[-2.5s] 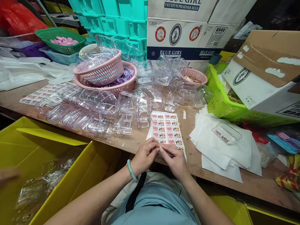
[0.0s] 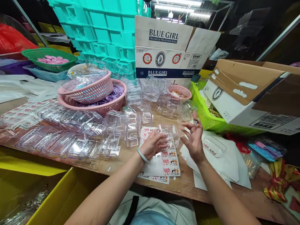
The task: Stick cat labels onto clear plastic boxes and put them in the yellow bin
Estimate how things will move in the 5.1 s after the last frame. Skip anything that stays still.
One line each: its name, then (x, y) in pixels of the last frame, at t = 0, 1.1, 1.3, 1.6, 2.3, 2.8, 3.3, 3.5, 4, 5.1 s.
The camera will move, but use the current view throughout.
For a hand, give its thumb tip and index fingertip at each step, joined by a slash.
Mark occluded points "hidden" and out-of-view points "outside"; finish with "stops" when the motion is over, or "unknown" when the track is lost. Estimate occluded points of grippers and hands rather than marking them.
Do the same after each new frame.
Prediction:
cat label sheet: (159, 153) (159, 153) (159, 153) (159, 153) (159, 153) (159, 153) (159, 153) (159, 153) (155, 157) (156, 160)
clear plastic box: (166, 134) (154, 153) (153, 152) (152, 152) (153, 152) (161, 154) (245, 150) (232, 153) stops
cat label: (195, 119) (154, 158) (152, 158) (152, 158) (152, 156) (158, 159) (245, 151) (241, 152) (228, 156) (228, 156)
left hand: (166, 133)/(164, 131) (149, 151)/(149, 146) (148, 151)/(149, 146) (148, 150)/(149, 147) (151, 153)/(149, 147) (156, 157)/(151, 148) (175, 185)/(178, 176) (155, 174)/(155, 168) (145, 174)/(143, 169) (148, 171)/(149, 173)
right hand: (177, 135)/(184, 120) (158, 156)/(161, 161) (157, 155)/(160, 160) (157, 154)/(159, 160) (157, 153)/(159, 159) (165, 157)/(176, 140) (233, 149)/(247, 146) (202, 154)/(209, 143) (154, 185)/(148, 172) (159, 150)/(157, 150)

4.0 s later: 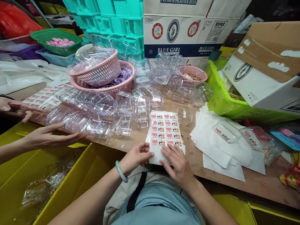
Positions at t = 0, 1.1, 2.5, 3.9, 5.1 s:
cat label: hidden (165, 134) hidden hidden (82, 118)
long nested row of clear boxes: (87, 100) (87, 100) (87, 100) (68, 100) (75, 96)
short stack of clear boxes: (142, 111) (142, 111) (130, 103) (122, 90) hidden
left hand: (157, 151)/(154, 147) (160, 149)/(160, 151) (61, 124)/(61, 118) (66, 95)/(74, 102) (41, 117)/(115, 85)
right hand: (164, 161)/(159, 150) (170, 131)/(168, 131) (120, 126)/(113, 111) (105, 93)/(110, 72) (90, 103)/(86, 100)

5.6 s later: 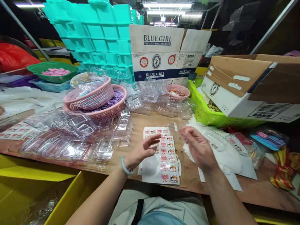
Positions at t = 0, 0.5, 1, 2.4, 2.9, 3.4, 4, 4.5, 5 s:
clear plastic box: (175, 128) (177, 126) (154, 144) (147, 170) (149, 156) (149, 155) (148, 154) (153, 152) (197, 146)
cat label: (184, 133) (202, 121) hidden (154, 141) (155, 142) (150, 154) (150, 154) (155, 154) (197, 147)
left hand: (155, 149)/(161, 133) (174, 127)/(170, 117) (148, 140)/(152, 136) (137, 162)/(150, 148) (142, 154)/(150, 147) (144, 146)/(151, 148) (143, 146)/(150, 148) (151, 156)/(150, 147) (165, 155)/(166, 146)
right hand: (184, 133)/(182, 135) (195, 127)/(199, 121) (156, 153)/(157, 138) (153, 144)/(159, 148) (157, 137)/(158, 138) (150, 153)/(154, 158) (149, 153)/(154, 158) (164, 144)/(172, 130) (203, 147)/(204, 136)

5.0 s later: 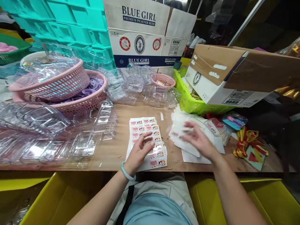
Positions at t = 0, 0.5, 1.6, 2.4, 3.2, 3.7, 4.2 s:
cat label sheet: (149, 146) (146, 147) (149, 154) (149, 151) (145, 148) stops
clear plastic box: (180, 133) (217, 126) stops
clear plastic box: hidden hidden hidden hidden (152, 96) (155, 95) (144, 122)
cat label: hidden hidden hidden (137, 142) (147, 132) (157, 80) (160, 110)
left hand: (151, 145)/(152, 136) (136, 143)/(132, 142) (140, 153)/(146, 149) (136, 147)/(141, 147) (145, 132)/(150, 133) (147, 133)/(148, 131) (142, 120)/(136, 113)
right hand: (186, 134)/(187, 123) (166, 132)/(165, 123) (144, 146)/(137, 142) (139, 144)/(137, 143) (150, 137)/(150, 129) (159, 99)/(159, 77) (147, 125)/(162, 109)

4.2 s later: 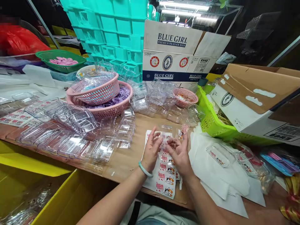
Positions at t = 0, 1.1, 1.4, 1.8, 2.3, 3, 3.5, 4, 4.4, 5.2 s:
cat label sheet: (160, 166) (160, 166) (160, 166) (160, 166) (160, 166) (160, 166) (157, 168) (153, 167) (159, 172) (155, 163)
clear plastic box: (165, 141) (161, 158) (158, 160) (158, 160) (158, 160) (171, 173) (201, 154) stops
cat label: (183, 131) (166, 148) (163, 159) (161, 160) (162, 159) (170, 175) (200, 156) stops
left hand: (161, 138)/(155, 128) (154, 154)/(157, 149) (154, 155)/(158, 151) (153, 155)/(158, 151) (154, 156)/(158, 151) (167, 178)/(169, 160) (150, 155)/(147, 150) (146, 157)/(148, 155) (150, 163)/(157, 162) (156, 159)/(160, 154)
right hand: (167, 144)/(184, 128) (173, 145)/(172, 147) (162, 159)/(166, 165) (159, 161)/(165, 167) (158, 159)/(164, 167) (182, 180)/(177, 158) (192, 157)/(200, 146) (150, 159)/(149, 147) (150, 159)/(145, 153) (160, 162)/(157, 149)

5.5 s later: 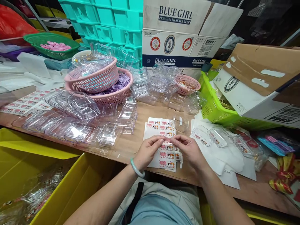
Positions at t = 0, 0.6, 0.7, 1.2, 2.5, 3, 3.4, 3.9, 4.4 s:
clear plastic box: (181, 124) (167, 129) (167, 134) (164, 141) (163, 150) (163, 149) (164, 149) (172, 150) (259, 137)
cat label: (167, 140) (179, 123) (176, 128) (166, 135) (163, 149) (164, 149) (165, 149) (172, 152) (259, 139)
left hand: (163, 140)/(165, 138) (164, 132)/(162, 119) (164, 137)/(164, 123) (160, 141)/(160, 137) (162, 149)/(164, 139) (161, 150)/(164, 140) (164, 149)/(165, 140) (171, 156)/(170, 146) (155, 135)/(149, 124)
right hand: (175, 137)/(172, 137) (178, 139)/(177, 120) (174, 146)/(172, 125) (170, 135)/(170, 137) (166, 146)/(170, 153) (165, 145)/(170, 153) (165, 144)/(171, 152) (176, 154)/(179, 137) (254, 138)/(267, 134)

